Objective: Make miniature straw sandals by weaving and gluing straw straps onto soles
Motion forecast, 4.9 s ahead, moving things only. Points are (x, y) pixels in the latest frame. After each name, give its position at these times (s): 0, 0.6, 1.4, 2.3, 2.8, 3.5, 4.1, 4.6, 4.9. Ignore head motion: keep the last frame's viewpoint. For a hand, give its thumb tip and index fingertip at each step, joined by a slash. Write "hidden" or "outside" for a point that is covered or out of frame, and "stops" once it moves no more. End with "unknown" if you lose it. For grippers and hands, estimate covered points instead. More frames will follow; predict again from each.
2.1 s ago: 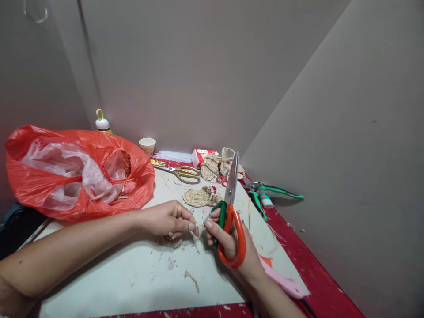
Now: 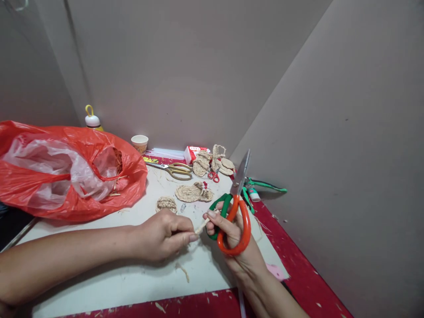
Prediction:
orange and green scissors: (234, 203) (234, 203) (244, 200) (247, 201) (258, 201) (243, 208) (223, 211) (220, 204) (221, 208)
short braided straw strap: (203, 225) (204, 225) (204, 215) (205, 218) (204, 215) (216, 211) (200, 218) (179, 219) (190, 213)
left hand: (197, 237)/(181, 249) (194, 235)/(181, 247) (192, 222)/(189, 237) (195, 222)/(183, 235) (189, 219)/(184, 233) (179, 192)/(179, 204) (199, 221)/(203, 216) (190, 199)/(184, 205) (194, 210)/(189, 214)
right hand: (208, 211)/(215, 208) (212, 209)/(221, 206) (217, 205)/(228, 204) (219, 205)/(229, 203) (222, 205)/(234, 204) (220, 207)/(228, 208) (204, 213)/(211, 212) (202, 212)/(206, 213) (199, 218)/(208, 215)

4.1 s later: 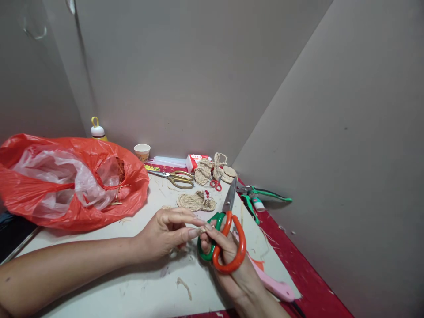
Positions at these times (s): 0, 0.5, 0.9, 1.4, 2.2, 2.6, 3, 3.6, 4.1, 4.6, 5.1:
orange and green scissors: (225, 222) (222, 215) (223, 219) (221, 222) (211, 225) (206, 235) (200, 238) (209, 223) (203, 224) stops
short braided straw strap: (202, 229) (180, 230) (192, 224) (194, 235) (180, 218) (177, 232) (179, 235) (181, 209) (175, 201) (174, 197) (174, 197)
left hand: (200, 232)/(205, 227) (191, 210)/(185, 215) (195, 220)/(191, 224) (198, 233)/(193, 237) (194, 218)/(187, 222) (187, 239)/(193, 246) (195, 245)/(195, 250) (185, 210)/(182, 213) (178, 201)/(183, 201) (178, 200)/(178, 203) (177, 200)/(175, 204)
right hand: (206, 224)/(213, 223) (204, 222)/(208, 224) (200, 229)/(210, 226) (197, 233)/(208, 231) (195, 233)/(207, 234) (200, 243)/(203, 238) (199, 248)/(204, 249) (199, 234)/(210, 233) (199, 231)/(210, 228) stops

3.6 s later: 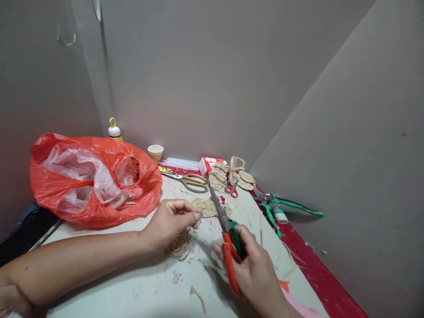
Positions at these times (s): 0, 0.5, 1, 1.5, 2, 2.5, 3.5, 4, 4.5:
orange and green scissors: (227, 232) (220, 232) (221, 230) (221, 229) (217, 230) (235, 226) (220, 229) stops
short braided straw strap: (197, 215) (192, 206) (191, 201) (191, 201) (188, 199) (193, 193) (190, 201) stops
left hand: (202, 216)/(199, 219) (195, 206)/(201, 207) (195, 205)/(196, 208) (195, 205)/(193, 209) (195, 203)/(188, 207) (196, 197)/(194, 197) (196, 204)/(190, 208) stops
right hand: (216, 242)/(228, 243) (215, 239)/(227, 237) (215, 237)/(231, 235) (215, 237)/(229, 237) (209, 240)/(227, 243) (222, 231)/(233, 234) (217, 236)/(232, 241) (214, 236)/(229, 235) (212, 238)/(231, 241)

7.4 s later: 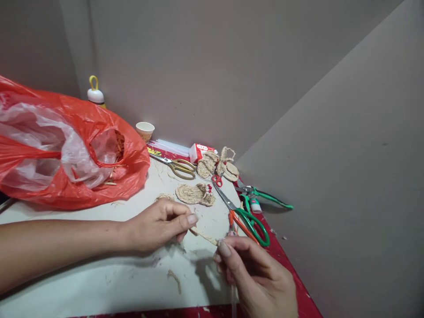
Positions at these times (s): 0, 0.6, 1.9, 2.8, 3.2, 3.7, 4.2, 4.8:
short braided straw strap: (205, 236) (212, 232) (216, 236) (214, 239) (212, 230) (209, 222) (201, 227) (217, 219)
left hand: (200, 217)/(185, 240) (199, 222)/(193, 240) (206, 249)/(204, 242) (203, 269)/(207, 247) (200, 233)/(205, 228) (198, 205)/(197, 210) (196, 205)/(191, 213) (177, 188)/(175, 188)
right hand: (220, 244)/(218, 253) (230, 235)/(227, 247) (233, 234)/(237, 227) (232, 227)/(235, 219) (235, 224)/(236, 221) (227, 231)/(229, 239) (208, 242)/(210, 253) (218, 237)/(220, 242)

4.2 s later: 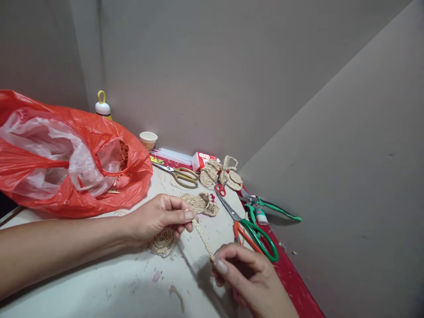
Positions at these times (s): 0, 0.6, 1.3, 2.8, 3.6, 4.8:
short braided straw strap: (204, 238) (221, 231) (267, 228) hidden (235, 234) (267, 226)
straw sandal with wide strap: (164, 240) (164, 240) (168, 235) (165, 229) (162, 245) (162, 245)
flat oval straw sole: (235, 178) (235, 178) (235, 178) hidden (205, 227) (194, 217)
left hand: (198, 216)/(194, 224) (179, 198)/(178, 197) (168, 221)/(174, 212) (172, 218)/(179, 215) (199, 229)/(195, 225) (192, 214)/(186, 214)
right hand: (211, 255)/(214, 267) (222, 251)/(224, 256) (242, 233)/(240, 232) unknown

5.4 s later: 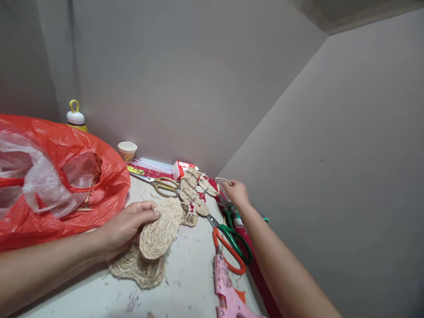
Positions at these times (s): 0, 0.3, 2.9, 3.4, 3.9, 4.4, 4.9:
short braided straw strap: (223, 179) hidden hidden (207, 204) (220, 214) (210, 256) (205, 269)
flat oval straw sole: (161, 228) (162, 232) (150, 214) (148, 216) (144, 217) stops
straw sandal with thin straps: (192, 195) (192, 195) (192, 195) (188, 199) (184, 197) (165, 235) (168, 241)
left hand: (165, 215)/(160, 220) (167, 220)/(161, 221) (155, 214)/(150, 208) (155, 217)/(149, 209) (152, 202)/(153, 193) (175, 233)/(165, 246) (181, 261)/(174, 260)

